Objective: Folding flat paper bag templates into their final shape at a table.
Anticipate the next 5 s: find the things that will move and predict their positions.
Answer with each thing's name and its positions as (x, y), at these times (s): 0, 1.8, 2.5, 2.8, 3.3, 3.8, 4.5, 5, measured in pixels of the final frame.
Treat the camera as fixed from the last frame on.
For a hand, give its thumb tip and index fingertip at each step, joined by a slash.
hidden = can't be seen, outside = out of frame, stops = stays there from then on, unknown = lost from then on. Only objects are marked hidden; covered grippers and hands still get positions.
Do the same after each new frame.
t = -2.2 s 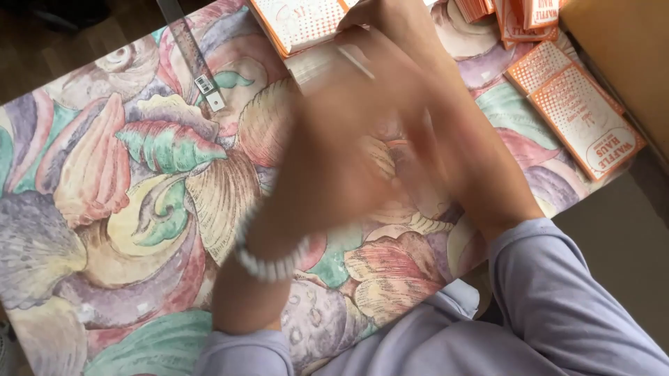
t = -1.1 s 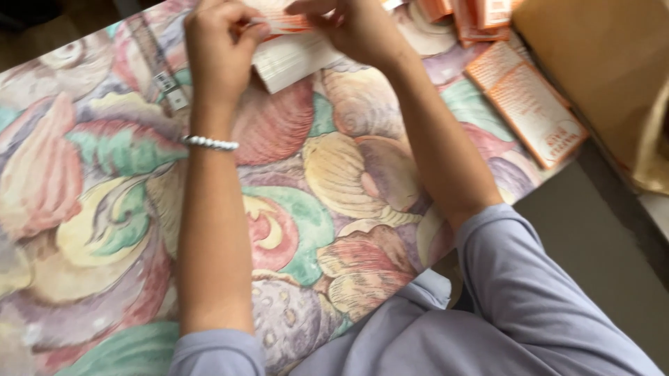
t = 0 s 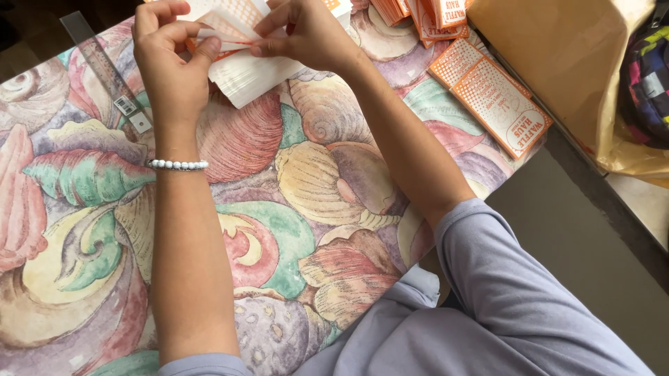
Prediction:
bunch of orange-printed white paper bag templates: (234, 23) (329, 131) (321, 102) (316, 104) (313, 109) (310, 102) (318, 96) (315, 96)
left hand: (218, 38)/(211, 30) (289, 135)/(279, 126) (262, 131)/(247, 108) (254, 130)/(248, 118) (248, 130)/(243, 114) (237, 127)/(242, 115) (230, 131)/(242, 134) (236, 129)/(245, 120)

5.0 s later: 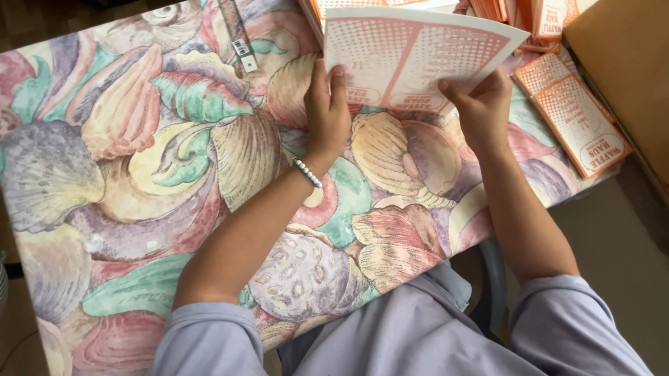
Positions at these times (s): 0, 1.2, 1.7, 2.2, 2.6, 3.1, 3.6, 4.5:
bunch of orange-printed white paper bag templates: (408, 61) (398, 59) (399, 51) (409, 139) (388, 172) (393, 173) stops
left hand: (337, 69)/(343, 68) (340, 70)/(347, 63) (339, 65)/(344, 62) (348, 155)/(360, 157) (322, 116)/(325, 109) (333, 127)/(339, 122) stops

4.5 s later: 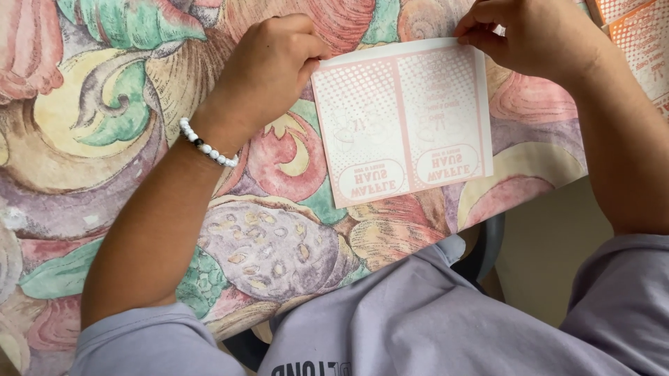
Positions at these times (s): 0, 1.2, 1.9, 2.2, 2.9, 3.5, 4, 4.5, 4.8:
left hand: (323, 59)/(331, 53) (316, 75)/(314, 102) (318, 64)/(314, 93) (318, 71)/(310, 102) (336, 64)/(334, 73) (317, 72)/(312, 101) (312, 74)/(313, 103) (316, 78)/(311, 108) (318, 79)/(314, 102)
right hand: (470, 34)/(463, 31) (465, 65)/(444, 61) (448, 55)/(471, 65) (462, 59)/(444, 52) (426, 45)/(408, 46) (407, 66)/(405, 60) (401, 60)/(417, 68) (408, 55)/(408, 57) (413, 60)/(386, 57)

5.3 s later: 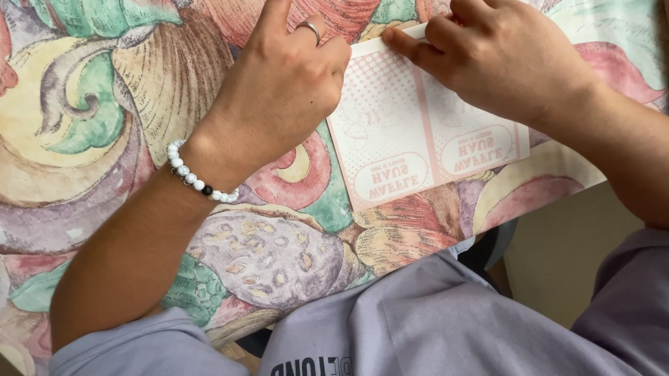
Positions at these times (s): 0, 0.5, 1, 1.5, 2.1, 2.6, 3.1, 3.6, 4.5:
left hand: (306, 55)/(304, 92) (305, 53)/(302, 97) (307, 61)/(307, 95) (300, 49)/(303, 90) (299, 54)/(302, 95) (313, 64)/(291, 89) (358, 92)/(357, 30) (353, 89)/(355, 37) (368, 94)/(373, 34)
right hand: (441, 37)/(396, 31) (442, 30)/(377, 38) (434, 36)/(393, 33) (433, 34)/(401, 32) (439, 33)/(375, 35) (439, 40)/(364, 41) (428, 45)/(364, 36) (426, 26)/(432, 31) (439, 26)/(417, 21)

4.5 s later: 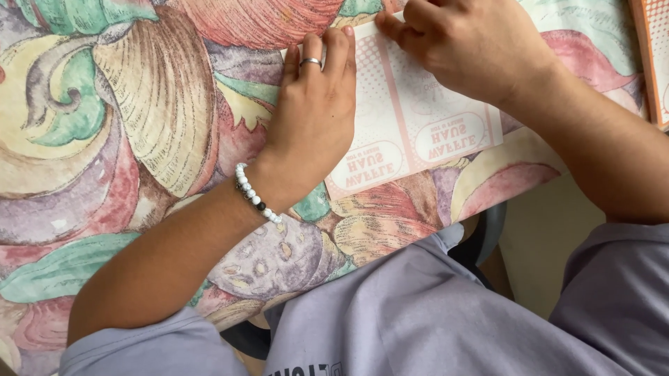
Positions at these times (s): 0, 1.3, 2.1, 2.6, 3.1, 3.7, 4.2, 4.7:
left hand: (343, 87)/(344, 29) (350, 78)/(363, 28) (351, 82)/(370, 24) (358, 67)/(387, 3) (362, 64)/outside (357, 64)/(389, 2) (357, 60)/(385, 8) (359, 56)/(370, 16)
right hand: (407, 21)/(387, 17) (453, 14)/(443, 9) unknown

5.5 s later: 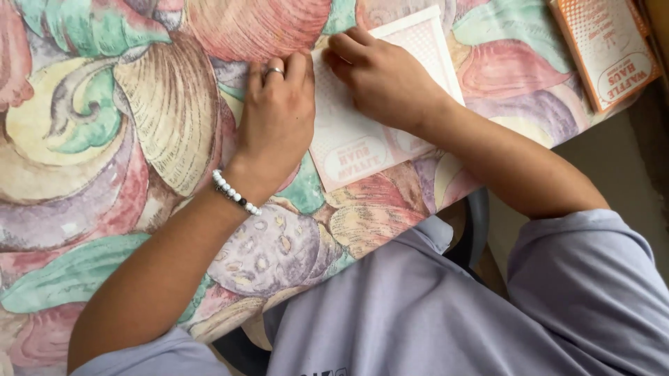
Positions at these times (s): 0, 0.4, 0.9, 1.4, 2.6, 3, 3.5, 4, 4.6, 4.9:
bunch of orange-printed white paper bag templates: (370, 102) (371, 99) (372, 105) (385, 98) (430, 40) (431, 43) (385, 42) (412, 106) (372, 106) (371, 106)
left hand: (296, 88)/(302, 72) (299, 87)/(300, 81) (304, 79)/(306, 78) (360, 79)/(355, 66) (358, 59)/(347, 76) (361, 61)/(357, 74) (358, 56)/(348, 76) (370, 133)/(378, 130) (317, 88)/(298, 46) (320, 91)/(299, 40)
right hand: (349, 62)/(350, 63) (401, 37)/(404, 42) (425, 19)/(412, 25) (481, 3)/outside (447, 45)/(467, 18) (459, 38)/(492, 5) outside outside (298, 17)/(304, 20) (298, 20)/(309, 22)

